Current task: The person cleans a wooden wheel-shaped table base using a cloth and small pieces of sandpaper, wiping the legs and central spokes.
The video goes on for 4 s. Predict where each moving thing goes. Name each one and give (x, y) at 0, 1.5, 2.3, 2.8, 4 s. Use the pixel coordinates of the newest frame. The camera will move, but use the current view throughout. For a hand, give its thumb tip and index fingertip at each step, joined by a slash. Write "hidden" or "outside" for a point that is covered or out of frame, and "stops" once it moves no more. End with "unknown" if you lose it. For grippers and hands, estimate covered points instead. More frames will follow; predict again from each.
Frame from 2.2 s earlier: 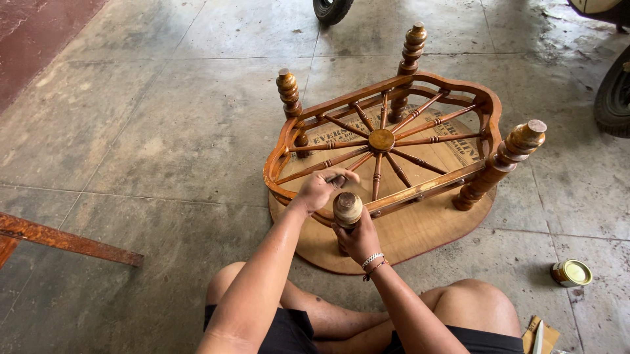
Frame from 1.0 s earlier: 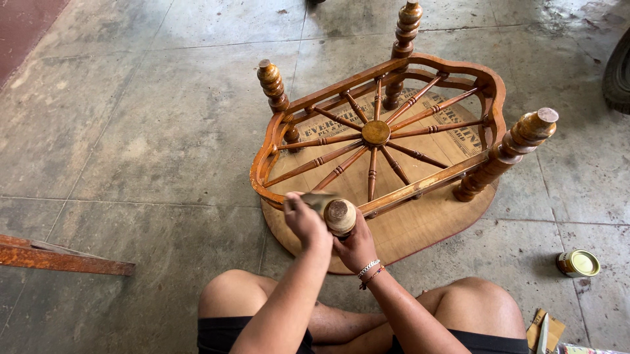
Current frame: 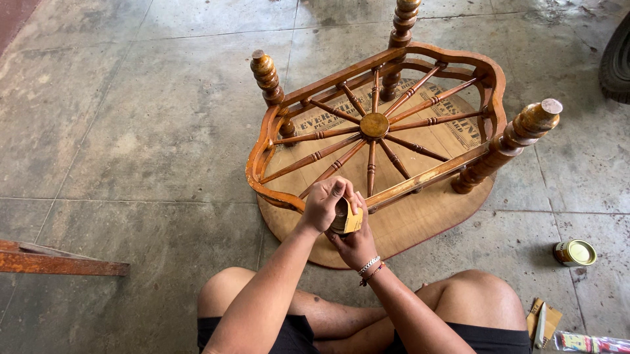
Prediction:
small yellow-backed sandpaper piece: (348, 218) (322, 221) (322, 226) (335, 241) (387, 227)
left hand: (340, 182)/(350, 198) (322, 231)/(323, 210) (326, 224)/(326, 206) (336, 250)/(328, 239) (356, 229)/(350, 203)
right hand: (328, 232)/(350, 199) (352, 232)/(346, 200) (324, 244)/(353, 205) (343, 245)/(348, 237) (402, 223)/(400, 221)

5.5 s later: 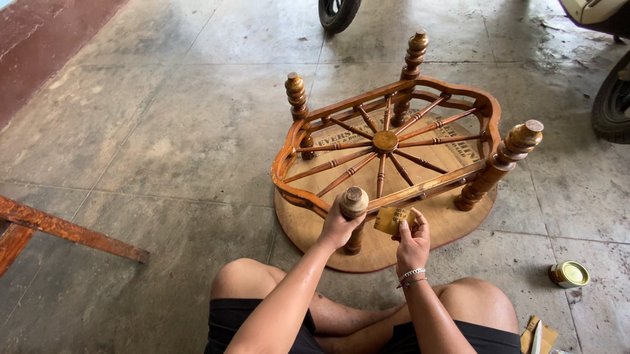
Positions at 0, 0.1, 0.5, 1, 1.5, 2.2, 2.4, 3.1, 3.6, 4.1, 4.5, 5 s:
small yellow-backed sandpaper piece: (394, 219) (393, 220) (383, 233) (356, 235) (357, 235) (343, 216) (338, 216) (345, 206) (346, 206) (344, 205) (341, 201) (340, 201)
left hand: (365, 214)/(354, 194) (356, 218)/(354, 198) (356, 227)/(356, 205) (354, 225)/(355, 202) (351, 241)/(348, 234) (341, 214)/(335, 213) (336, 207)/(334, 209) (344, 200)/(340, 201) (345, 201)/(340, 202) (340, 199)/(333, 200) (339, 195)/(334, 199) (336, 194)/(333, 197)
right hand: (404, 220)/(411, 209) (403, 221)/(409, 211) (394, 226)/(394, 205) (356, 237)/(364, 204) (370, 233)/(367, 221) (352, 221)/(361, 219) (344, 215)/(354, 219) (346, 213)/(359, 217) (348, 215)/(364, 218) (346, 216)/(359, 217) (345, 214)/(357, 218) (342, 206)/(353, 210)

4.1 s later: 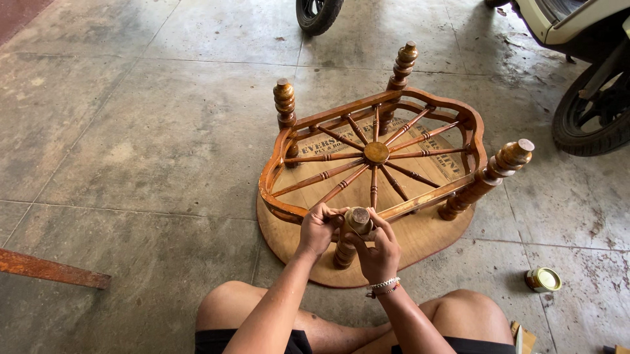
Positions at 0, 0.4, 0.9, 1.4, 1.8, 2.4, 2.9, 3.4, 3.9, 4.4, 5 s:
left hand: (341, 216)/(334, 217) (340, 212)/(335, 216) (336, 211)/(334, 214) (339, 214)/(334, 217) (334, 208)/(330, 215) (338, 200)/(332, 208) (335, 211)/(331, 212) (337, 215)/(333, 219) (342, 215)/(337, 221) (349, 221)/(343, 223) (343, 218)/(339, 220)
right hand: (350, 236)/(365, 237) (350, 234)/(364, 239) (347, 226)/(359, 230) (350, 231)/(367, 239) (339, 227)/(357, 236) (339, 218)/(355, 226) (347, 227)/(362, 235) (355, 227)/(371, 235) (364, 221)/(375, 230) (370, 220)/(378, 228) (366, 221)/(374, 226)

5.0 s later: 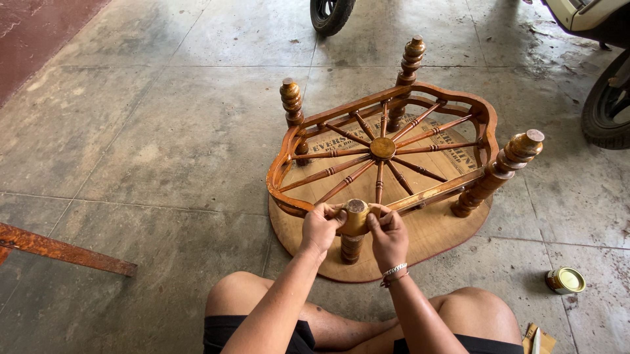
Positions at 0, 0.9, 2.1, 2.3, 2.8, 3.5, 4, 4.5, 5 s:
small yellow-backed sandpaper piece: (355, 222) (368, 222) (358, 219) (362, 228) (357, 217) (359, 218) (363, 217) hidden hidden
left hand: (344, 213)/(340, 215) (369, 229)/(356, 239) (334, 190)/(366, 199) (342, 182)/(367, 210) (331, 188)/(364, 208) (334, 187)/(355, 191) (336, 189)/(350, 180) stops
right hand: (367, 216)/(375, 221) (377, 208)/(381, 216) (364, 227)/(363, 216) (355, 233)/(355, 226) (362, 223)/(363, 217) (360, 226)/(362, 220) (363, 234)/(366, 208) (371, 223)/(357, 193) (374, 233)/(361, 198)

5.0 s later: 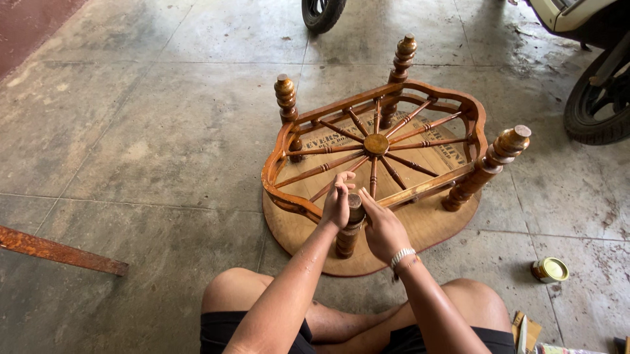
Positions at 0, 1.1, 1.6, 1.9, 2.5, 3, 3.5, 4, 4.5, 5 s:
small yellow-backed sandpaper piece: hidden hidden hidden hidden (350, 240) (345, 245) (338, 251) (345, 254) stops
left hand: (339, 185)/(351, 176) (336, 183)/(349, 175) (339, 183)/(348, 176) (334, 185)/(348, 178) (327, 191)/(345, 186) (350, 248)/(345, 249) (334, 231)/(334, 228) (345, 249)/(347, 252) (348, 251)/(347, 254) (341, 250)/(349, 237)
right hand: (372, 227)/(359, 193) (373, 241)/(363, 202) (369, 230)/(360, 193) (366, 228)/(364, 192) (356, 263)/(349, 237) (355, 251)/(351, 248) (346, 258)/(344, 252) (361, 242)/(360, 241) stops

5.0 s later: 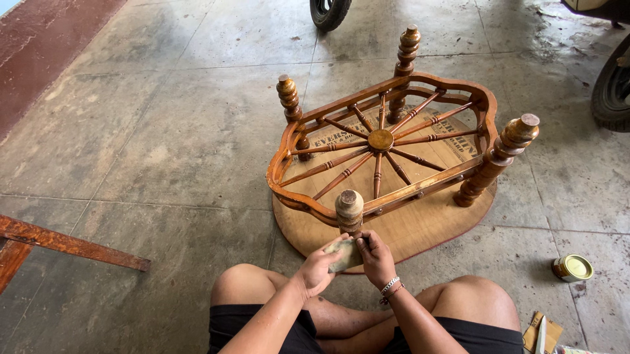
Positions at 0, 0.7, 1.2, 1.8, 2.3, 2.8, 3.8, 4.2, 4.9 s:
small yellow-backed sandpaper piece: (345, 254) (344, 191) (344, 210) (343, 197) (351, 224) (345, 209) (350, 218) (341, 206) (339, 191)
left hand: (339, 248)/(348, 234) (348, 218)/(349, 184) (339, 219)/(340, 196) (346, 207)/(336, 188) (353, 231)/(340, 205) (345, 212)/(333, 192) (347, 223)/(337, 198) (338, 215)/(335, 186) (333, 207)/(344, 178)
right hand: (358, 239)/(357, 238) (358, 234)/(365, 219) (346, 219)/(355, 204) (349, 219)/(354, 205) (352, 211)/(354, 205) (348, 211)/(352, 202) (353, 208)/(354, 204) (346, 216)/(350, 204) (341, 221)/(352, 203)

